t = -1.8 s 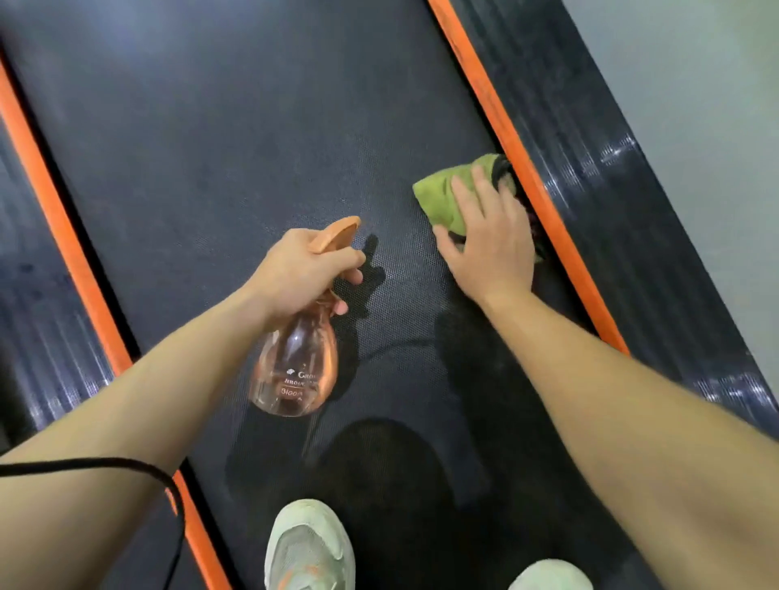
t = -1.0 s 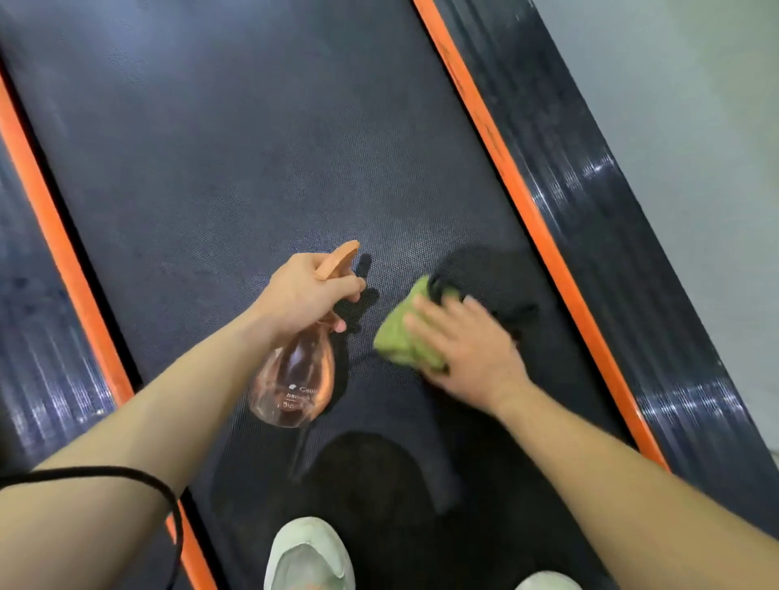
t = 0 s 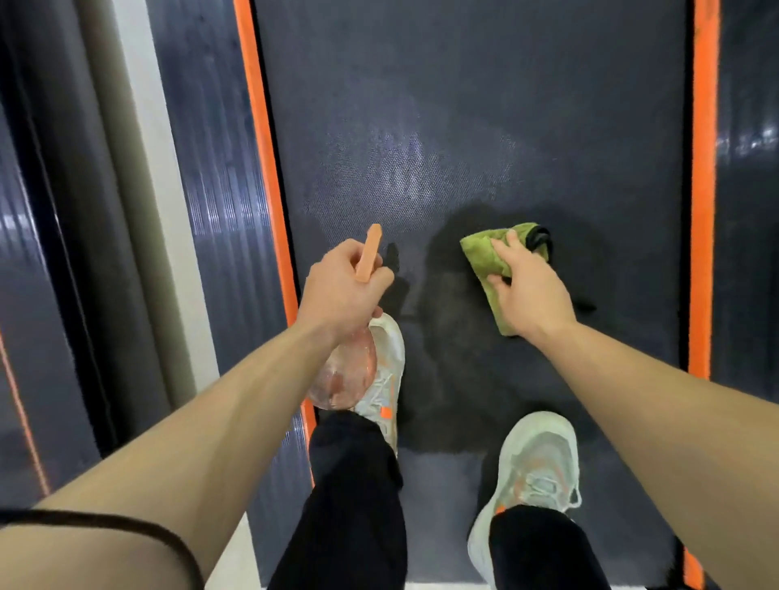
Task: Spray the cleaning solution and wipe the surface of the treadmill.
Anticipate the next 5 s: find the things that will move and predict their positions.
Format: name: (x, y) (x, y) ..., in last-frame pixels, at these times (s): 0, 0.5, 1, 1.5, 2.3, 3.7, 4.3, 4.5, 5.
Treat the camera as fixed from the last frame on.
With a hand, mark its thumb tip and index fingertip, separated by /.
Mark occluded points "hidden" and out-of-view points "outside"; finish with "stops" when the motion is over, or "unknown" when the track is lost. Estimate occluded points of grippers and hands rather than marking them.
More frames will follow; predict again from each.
clear pink spray bottle with orange trigger: (348, 350) (347, 413) (339, 435) (339, 482) (316, 429) (345, 513) (413, 461) (408, 490) (424, 444)
green cloth with black trim: (502, 262) (475, 306) (434, 351) (467, 366) (365, 308) (482, 351) (484, 356) (492, 406) (498, 431)
left hand: (382, 271)/(380, 268) (366, 335)/(366, 336) (357, 367)/(355, 370) (366, 403)/(362, 415) (324, 353)/(329, 360) (359, 426)/(362, 425) (435, 394)/(433, 394) (438, 427)/(438, 428) (455, 391)/(455, 393)
right hand: (492, 275)/(492, 238) (466, 319)/(466, 283) (437, 403)/(426, 349) (451, 406)/(464, 358) (395, 336)/(353, 314) (504, 386)/(474, 341) (491, 399)/(472, 345) (485, 441)/(487, 383) (473, 474)/(497, 425)

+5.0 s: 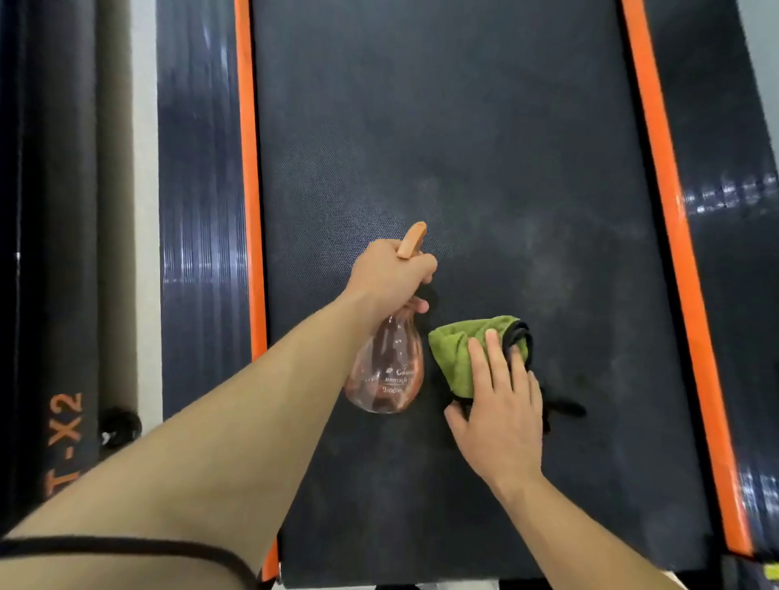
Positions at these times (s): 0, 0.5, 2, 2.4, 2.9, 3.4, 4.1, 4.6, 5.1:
clear pink spray bottle with orange trigger: (391, 341) (366, 325) (469, 406) (501, 410) (484, 364) (436, 310) (481, 356) (485, 411) (514, 504)
green cloth with black trim: (478, 350) (447, 207) (534, 400) (555, 406) (559, 361) (469, 305) (567, 209) (599, 254) (573, 491)
left hand: (425, 268)/(426, 277) (395, 242)/(392, 241) (533, 339)/(514, 338) (559, 338)/(548, 351) (533, 287)/(527, 296) (462, 231)/(465, 237) (524, 276)/(515, 286) (531, 336)/(525, 342) (585, 449)/(568, 454)
right hand: (453, 409)/(477, 342) (418, 241)/(443, 196) (523, 464)/(535, 388) (527, 460)/(553, 391) (530, 403)/(555, 342) (454, 349)/(449, 291) (539, 236)/(556, 197) (572, 274)/(597, 235) (542, 536)/(578, 481)

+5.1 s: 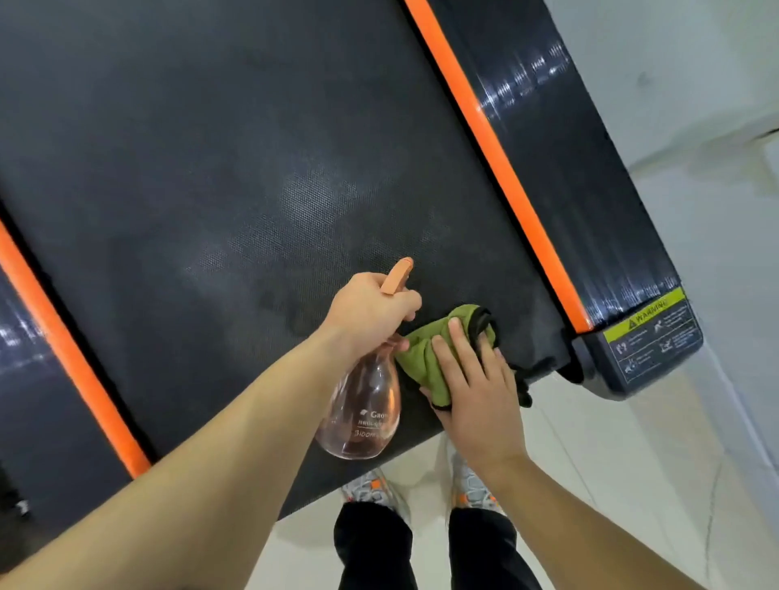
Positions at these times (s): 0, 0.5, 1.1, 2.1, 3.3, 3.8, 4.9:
clear pink spray bottle with orange trigger: (366, 382) (390, 375) (322, 402) (285, 502) (193, 545) (214, 566) outside
green cloth with black trim: (444, 348) (460, 364) (420, 338) (406, 377) (243, 395) (313, 431) (252, 474)
left hand: (414, 303)/(408, 316) (439, 287)/(428, 302) (354, 307)/(350, 317) (303, 398)/(301, 412) (180, 449)/(194, 454) (199, 462)/(199, 482) (129, 522)/(139, 521)
right hand: (433, 399)/(441, 337) (450, 416)/(455, 354) (424, 389)/(412, 331) (394, 419)/(400, 367) (262, 437)/(226, 393) (326, 470)/(298, 423) (286, 506)/(232, 476)

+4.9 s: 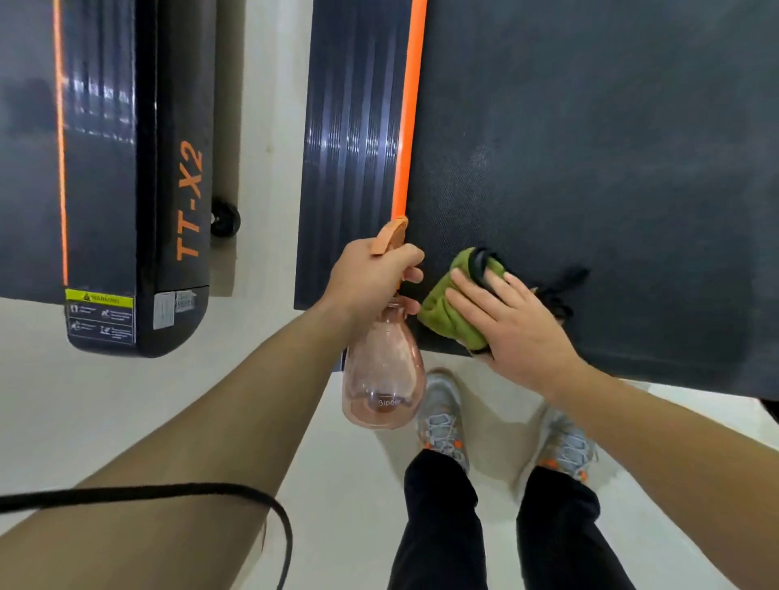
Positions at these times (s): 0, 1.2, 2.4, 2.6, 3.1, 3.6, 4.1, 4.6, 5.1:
clear pink spray bottle with orange trigger: (383, 346) (425, 449) (416, 442) (480, 442) (616, 457) (656, 456) (621, 417) (623, 389) (586, 407)
green cloth with black trim: (465, 298) (579, 326) (532, 334) (671, 358) (751, 468) outside outside outside (670, 337)
left hand: (416, 254)/(417, 260) (449, 369)/(445, 387) (435, 351)/(443, 361) (517, 366)/(515, 376) (704, 418)/(687, 419) (764, 432)/(743, 430) (702, 356)/(679, 356) (699, 322)/(683, 328) (664, 343)/(650, 350)
right hand: (470, 343)/(452, 288) (551, 338)/(570, 309) (545, 373)/(524, 329) (643, 381)/(673, 337) (757, 466)/(774, 443) outside (736, 340)/outside (727, 305)/outside (634, 372)/(655, 327)

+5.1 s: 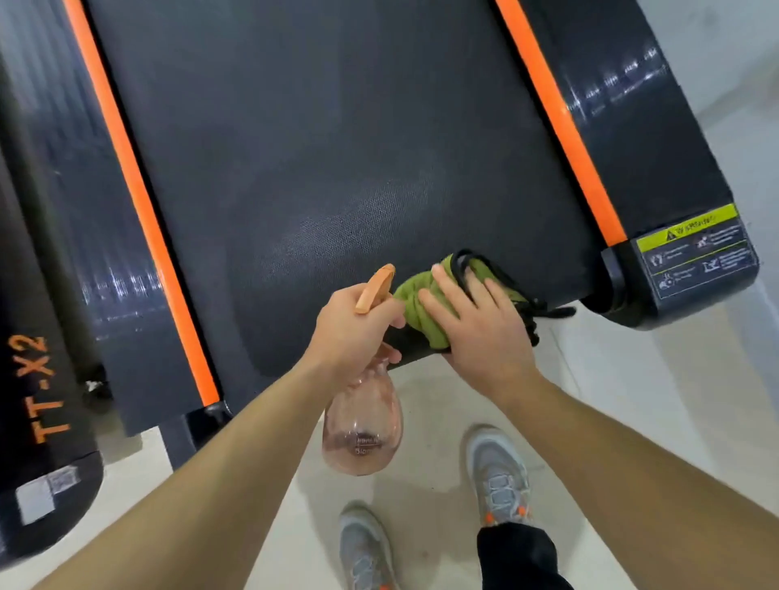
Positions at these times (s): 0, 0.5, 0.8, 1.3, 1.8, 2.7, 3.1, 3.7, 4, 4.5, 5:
clear pink spray bottle with orange trigger: (363, 397) (424, 484) (472, 464) (461, 420) (435, 442) (363, 472) (338, 484) (382, 478) (350, 509) (301, 544) (283, 528)
green cloth with black trim: (448, 294) (523, 416) (556, 396) (544, 375) (535, 375) (524, 316) (402, 343) (515, 377) (490, 378) (403, 383) (378, 360)
left hand: (398, 309)/(397, 319) (481, 419)/(478, 422) (519, 410)/(520, 411) (515, 374)/(505, 387) (477, 390)/(472, 396) (380, 410)/(381, 413) (356, 423)/(354, 419) (416, 420)/(409, 434) (376, 441)/(374, 459) (320, 472)/(320, 486) (292, 464)/(293, 470)
right hand: (442, 338)/(429, 293) (526, 408)/(532, 404) (571, 390)/(565, 380) (563, 366)/(552, 358) (559, 371)/(545, 358) (500, 315)/(528, 281) (383, 360)/(378, 339) (529, 379)/(538, 354) (502, 377)/(509, 356) (386, 390)/(388, 364) (369, 377)/(340, 377)

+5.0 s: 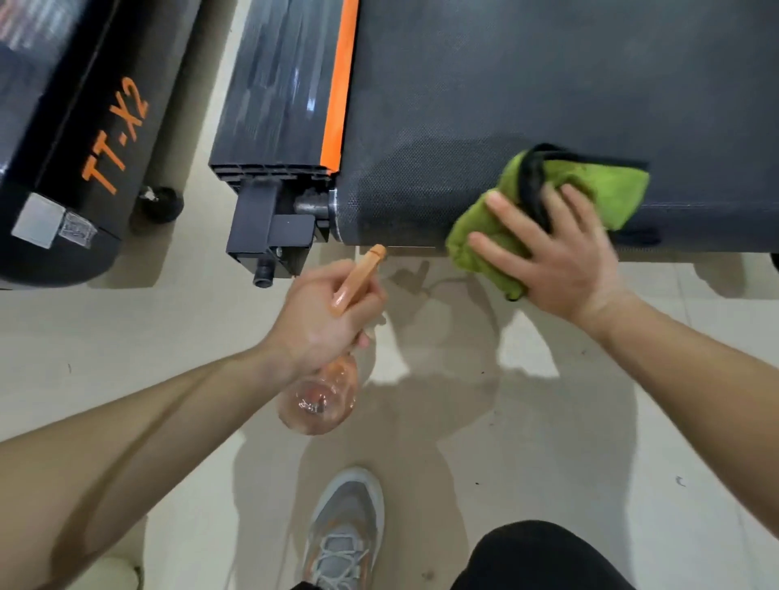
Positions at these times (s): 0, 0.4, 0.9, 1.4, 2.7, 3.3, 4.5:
clear pink spray bottle with orange trigger: (323, 375) (328, 353) (360, 366) (363, 406) (327, 369) (426, 341) (427, 219)
green cloth with black trim: (548, 213) (439, 201) (585, 245) (557, 293) (450, 224) (730, 218) (605, 198)
left hand: (376, 298)/(376, 302) (352, 259)/(345, 220) (406, 290)/(403, 278) (411, 325)/(411, 337) (349, 270)/(345, 281) (458, 242)/(453, 257) (480, 111)/(467, 115)
right hand: (513, 245)/(481, 225) (412, 244)/(395, 236) (545, 260)/(532, 244) (542, 303)/(533, 282) (435, 238)/(411, 226) (725, 258)/(720, 193) (540, 227)/(550, 178)

